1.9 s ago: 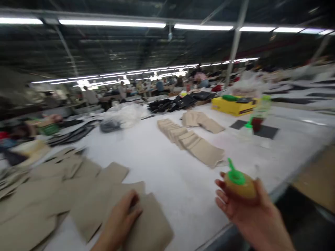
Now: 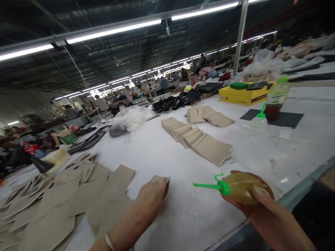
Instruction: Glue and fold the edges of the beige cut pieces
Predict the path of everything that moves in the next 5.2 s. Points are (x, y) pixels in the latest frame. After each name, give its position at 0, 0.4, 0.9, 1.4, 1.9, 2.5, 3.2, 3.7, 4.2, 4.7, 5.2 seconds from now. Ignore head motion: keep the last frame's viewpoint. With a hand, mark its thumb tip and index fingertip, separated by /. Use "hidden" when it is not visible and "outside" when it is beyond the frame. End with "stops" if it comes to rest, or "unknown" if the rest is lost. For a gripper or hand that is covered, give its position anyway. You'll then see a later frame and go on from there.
glue squeeze bottle with green nozzle: (242, 188) (214, 180) (193, 181) (191, 186) (197, 185) (199, 181) (199, 192) (199, 204) (201, 193) (200, 203) (201, 184)
beige cut piece: (157, 192) (157, 200) stops
left hand: (160, 190)/(166, 187) (165, 194)/(172, 182) (164, 197)/(176, 190) (166, 197)/(174, 195) (167, 197)/(175, 192) (167, 197)/(176, 188) stops
right hand: (250, 184)/(238, 172) (210, 182)/(215, 165) (187, 187)/(190, 167) (186, 190)/(186, 172) (191, 188)/(193, 172) (195, 185)/(197, 169) (195, 200)/(197, 179) (197, 208)/(196, 184) (199, 201)/(199, 180) (199, 208)/(196, 184) (197, 191)/(199, 172)

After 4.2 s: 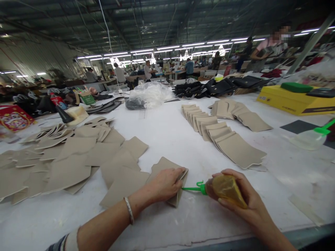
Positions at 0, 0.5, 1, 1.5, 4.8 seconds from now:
glue squeeze bottle with green nozzle: (224, 190) (221, 199) (224, 181) (224, 175) hidden
beige cut piece: (168, 181) (168, 181) (168, 180) (168, 179) (249, 161)
beige cut piece: (125, 187) (125, 187) (125, 187) (125, 187) (118, 203)
left hand: (180, 181)/(188, 172) (180, 182)/(187, 171) (180, 181)/(188, 172) (180, 179)/(189, 174) (135, 214)/(130, 184)
right hand: (219, 196)/(223, 176) (219, 204)/(220, 180) (218, 186)/(223, 168) (218, 179)/(225, 163) unknown

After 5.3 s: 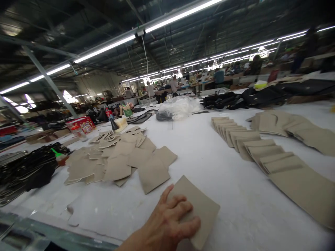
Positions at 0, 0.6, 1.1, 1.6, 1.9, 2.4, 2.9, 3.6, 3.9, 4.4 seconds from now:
glue squeeze bottle with green nozzle: hidden outside (311, 219) (249, 197) (248, 200) (251, 196) (253, 202) (252, 203) (253, 204) (249, 221)
beige cut piece: (193, 211) (192, 189) (189, 186) (189, 186) (188, 187) (189, 186) (189, 187) (189, 186) (189, 187) (190, 189)
left hand: (183, 222)/(196, 220) (208, 207)/(204, 194) (199, 191)/(206, 188) (199, 191)/(211, 185) (199, 191)/(211, 187) (200, 193)/(210, 189) (202, 195)/(208, 192) (202, 194)/(210, 187) stops

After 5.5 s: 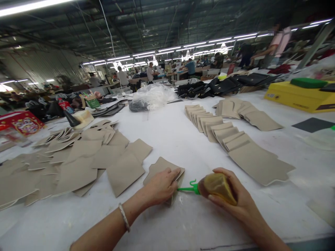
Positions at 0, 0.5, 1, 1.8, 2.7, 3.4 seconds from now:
glue squeeze bottle with green nozzle: (216, 188) (218, 180) (218, 183) (216, 199) (220, 188) (217, 200)
right hand: (211, 188)/(216, 171) (211, 187)/(218, 170) (211, 185)/(218, 169) (212, 198)/(217, 180) (215, 190)/(220, 173) (214, 200)/(217, 180)

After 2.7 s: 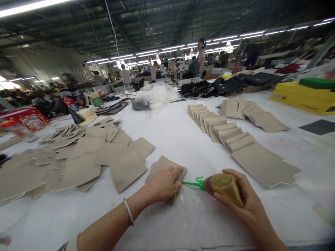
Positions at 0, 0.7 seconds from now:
glue squeeze bottle with green nozzle: (222, 188) (220, 200)
right hand: (217, 189)/(223, 174) (216, 199)/(220, 180)

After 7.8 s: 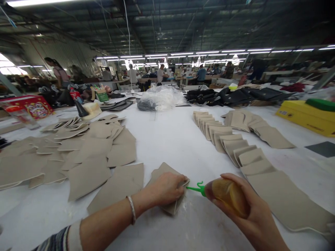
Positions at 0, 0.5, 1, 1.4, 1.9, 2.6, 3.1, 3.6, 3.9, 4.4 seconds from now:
glue squeeze bottle with green nozzle: (226, 196) (227, 190) (225, 205) (225, 211) (224, 214) (226, 220) (225, 219) (226, 220) (224, 221) (228, 209)
right hand: (217, 194)/(222, 178) (221, 193)/(226, 177) (221, 203)/(224, 185) (222, 210)/(224, 191) (221, 217)/(223, 195) (223, 222)/(224, 197) (223, 221)/(224, 197) (224, 221)/(225, 199) (223, 222)/(224, 199) (225, 210)/(228, 191)

